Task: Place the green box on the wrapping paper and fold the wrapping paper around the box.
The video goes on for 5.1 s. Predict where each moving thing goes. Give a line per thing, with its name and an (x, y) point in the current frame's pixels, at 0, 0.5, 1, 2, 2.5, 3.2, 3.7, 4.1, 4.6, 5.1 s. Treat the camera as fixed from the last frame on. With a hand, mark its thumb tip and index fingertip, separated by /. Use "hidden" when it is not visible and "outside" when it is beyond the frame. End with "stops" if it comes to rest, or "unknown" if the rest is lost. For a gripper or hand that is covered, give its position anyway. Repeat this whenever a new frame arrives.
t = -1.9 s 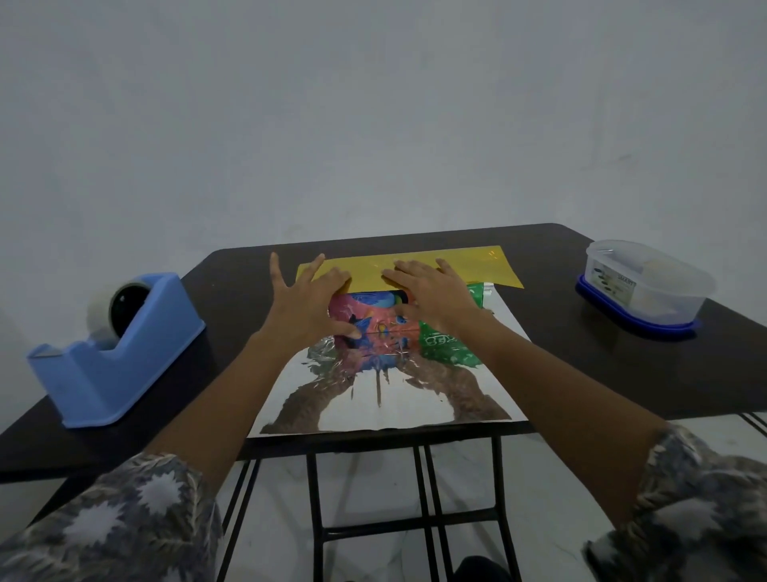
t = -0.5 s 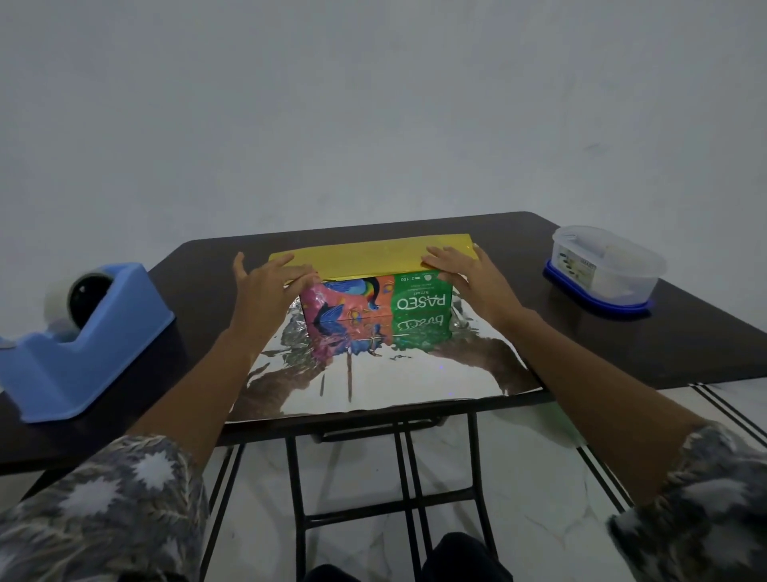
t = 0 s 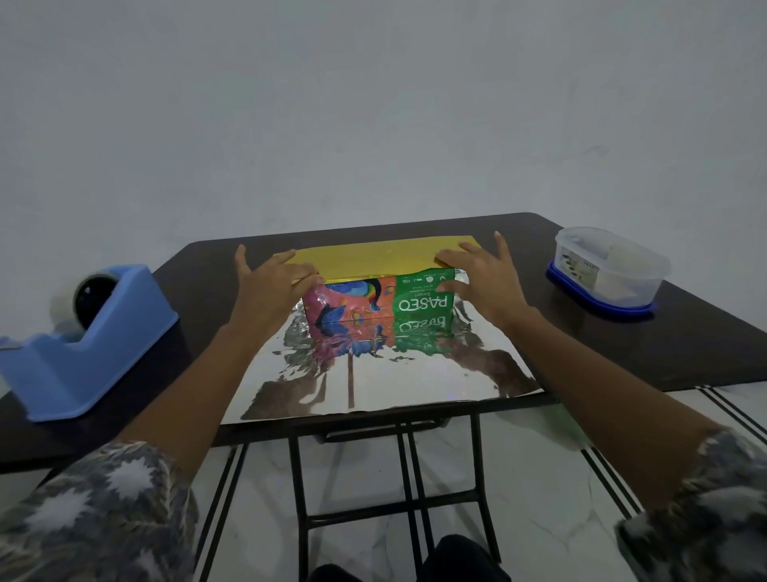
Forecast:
gold and silver foil wrapping paper: (376, 259) (376, 260) (376, 260) (374, 260) (373, 258) (423, 251) (400, 248) (377, 248) (374, 258) (374, 259)
green and pink Paseo tissue pack: (379, 301) (380, 302) (379, 303) (379, 305) (374, 300) (407, 299) (402, 293) (389, 295) (379, 296) (380, 302)
left hand: (314, 272)/(315, 272) (317, 276)/(308, 272) (318, 258)/(315, 261) (318, 278)/(321, 272) (357, 278)/(347, 237) (418, 290)/(409, 222) (402, 300)/(397, 245) (386, 286)/(394, 253) (356, 306)/(343, 264) (350, 300)/(340, 264)
right hand: (438, 280)/(437, 247) (434, 281)/(436, 255) (438, 281)/(441, 258) (443, 272)/(444, 245) (408, 285)/(404, 228) (429, 316)/(485, 257) (433, 301)/(478, 236) (407, 286)/(407, 231) (400, 292)/(394, 246) (400, 291)/(399, 253)

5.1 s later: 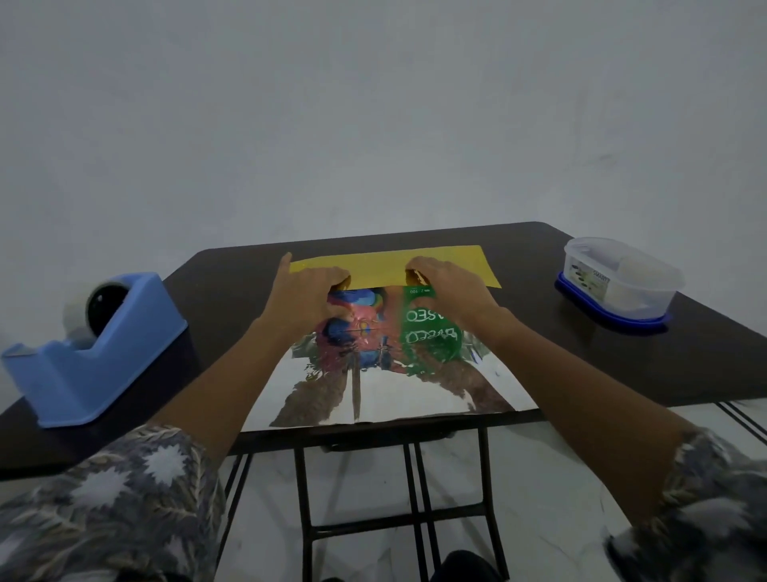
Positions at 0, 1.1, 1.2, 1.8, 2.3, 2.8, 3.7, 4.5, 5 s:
gold and silver foil wrapping paper: (381, 269) (379, 270) (379, 272) (384, 271) (387, 271) (365, 270) (378, 270) (366, 269) (362, 273)
left hand: (356, 309)/(347, 274) (355, 318)/(341, 278) (357, 311)/(341, 275) (342, 284)/(345, 273) (340, 285)/(341, 272) (346, 288)/(343, 271) (364, 310)/(337, 281) (367, 315)/(356, 290) (388, 393)/(394, 350)
right hand: (407, 301)/(406, 263) (410, 300)/(401, 260) (409, 300)/(401, 259) (439, 265)/(432, 250) (446, 277)/(435, 259) (376, 298)/(380, 238) (365, 340)/(396, 269) (387, 302)/(381, 253) (393, 301)/(381, 258)

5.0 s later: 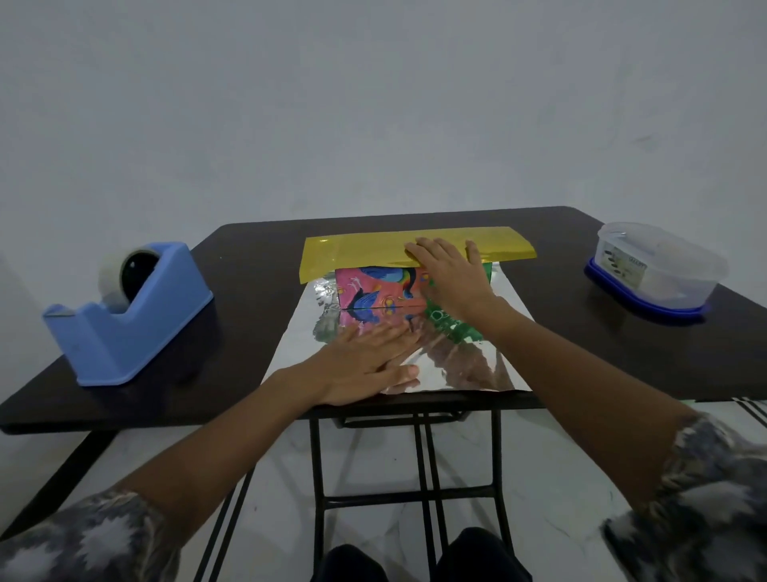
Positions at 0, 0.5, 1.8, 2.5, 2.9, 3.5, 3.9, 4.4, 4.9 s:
gold and silver foil wrapping paper: (389, 250) (392, 244) (409, 246) (376, 242) (368, 249) (372, 249) (370, 249) (382, 244) (399, 247)
blue tape dispenser: (129, 317) (129, 317) (129, 317) (129, 317) (129, 317) (164, 309) (238, 294) stops
left hand: (414, 370)/(419, 328) (401, 264)/(403, 265) (368, 260)/(369, 250) (350, 267)/(349, 245) (170, 292)/(94, 247) (178, 317)/(115, 304) (250, 300)/(190, 286) (378, 269)/(370, 253) (371, 270)/(367, 253)
right hand: (419, 280)/(408, 236) (421, 281)/(408, 236) (488, 268)/(488, 236) (391, 266)/(377, 240) (390, 265)/(379, 242) (391, 264)/(381, 243) (390, 264)/(380, 243) (389, 264)/(388, 237) (416, 273)/(428, 220)

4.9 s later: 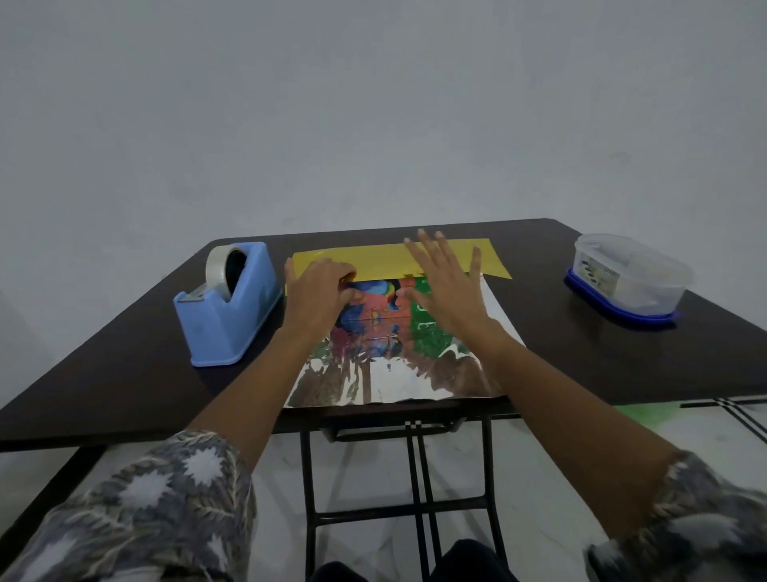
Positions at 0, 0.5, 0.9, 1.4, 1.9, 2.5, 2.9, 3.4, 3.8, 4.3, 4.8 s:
gold and silver foil wrapping paper: (383, 260) (368, 262) (366, 261) (368, 259) (369, 260) (367, 261) (369, 260) (365, 255) (354, 262) stops
left hand: (356, 283)/(352, 266) (336, 297)/(310, 301) (353, 295)/(327, 295) (357, 297)/(335, 293) (362, 304)/(341, 286) (356, 308)/(341, 290) (347, 234)/(341, 241) (360, 282)/(362, 261) (276, 233)/(257, 216) (213, 288)/(206, 295) (213, 289)/(207, 297)
right hand: (399, 285)/(410, 234) (385, 282)/(376, 253) (385, 284)/(377, 255) (386, 283)/(378, 256) (387, 287)/(378, 254) (384, 286)/(378, 255) (387, 289)/(377, 256) (374, 267)/(370, 242) (372, 279)/(361, 250) (371, 276)/(358, 256) (371, 277)/(358, 257)

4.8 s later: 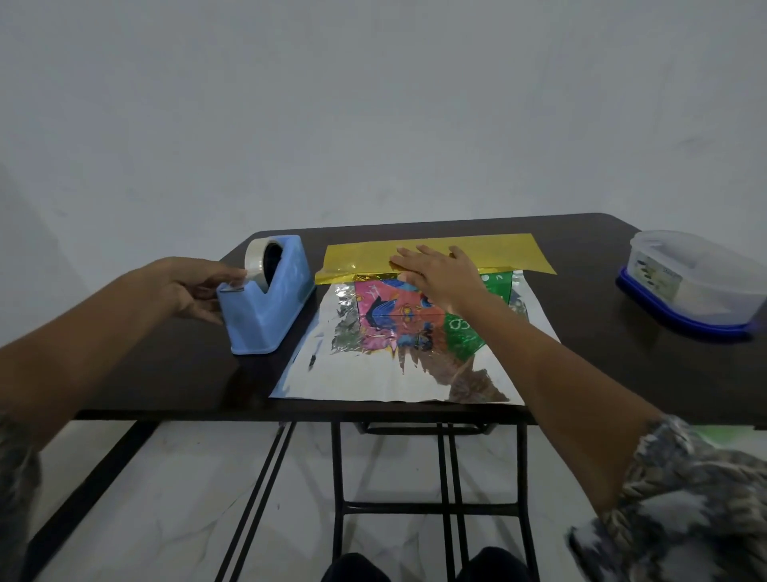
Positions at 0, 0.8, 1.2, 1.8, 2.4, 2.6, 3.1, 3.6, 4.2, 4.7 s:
gold and silver foil wrapping paper: (386, 256) (384, 257) (378, 258) (370, 256) (379, 250) (385, 242) (394, 244) (397, 242) (369, 250) (373, 253)
piece of clear tape: hidden hidden hidden (241, 275) (307, 289) (375, 261) (383, 269) (388, 273) (383, 272) (378, 275)
left hand: (249, 281)/(243, 288) (246, 272)/(247, 272) (234, 275)/(234, 277) (246, 279)/(250, 297) (309, 294)/(316, 312) (378, 264)/(387, 283) (382, 273)/(383, 283) (385, 279)/(384, 287) (384, 280)/(383, 288) (389, 291)/(365, 305)
right hand: (402, 273)/(390, 253) (401, 272)/(391, 254) (401, 273)/(391, 254) (401, 273)/(391, 254) (400, 273)/(389, 255) (400, 273)/(390, 255) (401, 273)/(391, 255) (399, 258)/(398, 254) (373, 258)/(401, 261) (375, 258)/(403, 262)

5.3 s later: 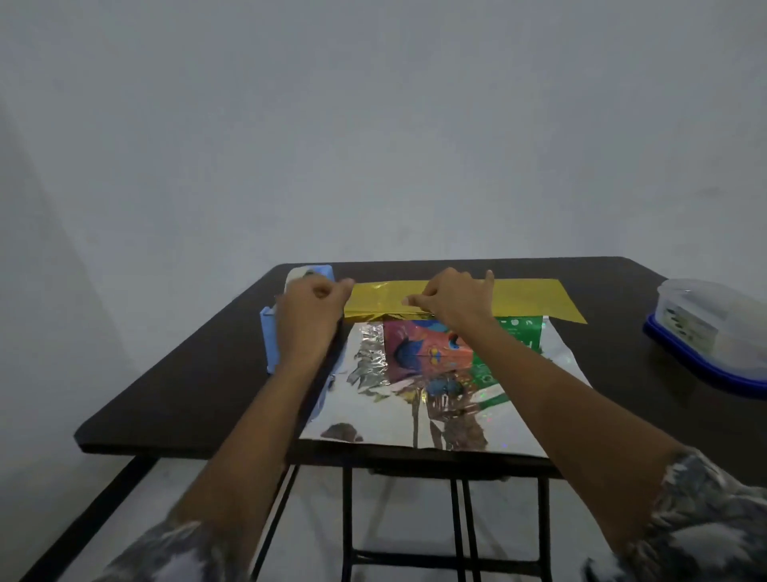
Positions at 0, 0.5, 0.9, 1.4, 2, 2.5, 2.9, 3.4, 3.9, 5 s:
gold and silver foil wrapping paper: (413, 290) (425, 297) (425, 297) (425, 297) (425, 297) (483, 292) (485, 295) (483, 297) (479, 303) (497, 313)
blue tape dispenser: (273, 326) (290, 318) (289, 320) (292, 320) (300, 319) stops
piece of clear tape: hidden hidden (272, 291) (274, 310) (289, 322) (504, 308) (497, 313) (494, 313) (491, 314) hidden
left hand: (349, 280)/(344, 305) (292, 302)/(281, 313) (272, 296)/(268, 297) (274, 316)/(271, 337) (290, 324)/(294, 347) (501, 310)/(506, 317) (497, 315)/(503, 324) (498, 317)/(498, 330) (493, 335)/(478, 350) (472, 377)/(464, 388)
right hand: (402, 292)/(426, 299) (274, 327)/(295, 310) (275, 328)/(292, 313) (273, 330)/(292, 312) (424, 275)/(420, 268) (507, 293)/(495, 294) (494, 284)/(497, 296) (485, 293)/(500, 296) (482, 294)/(498, 300) (483, 406)/(485, 383)

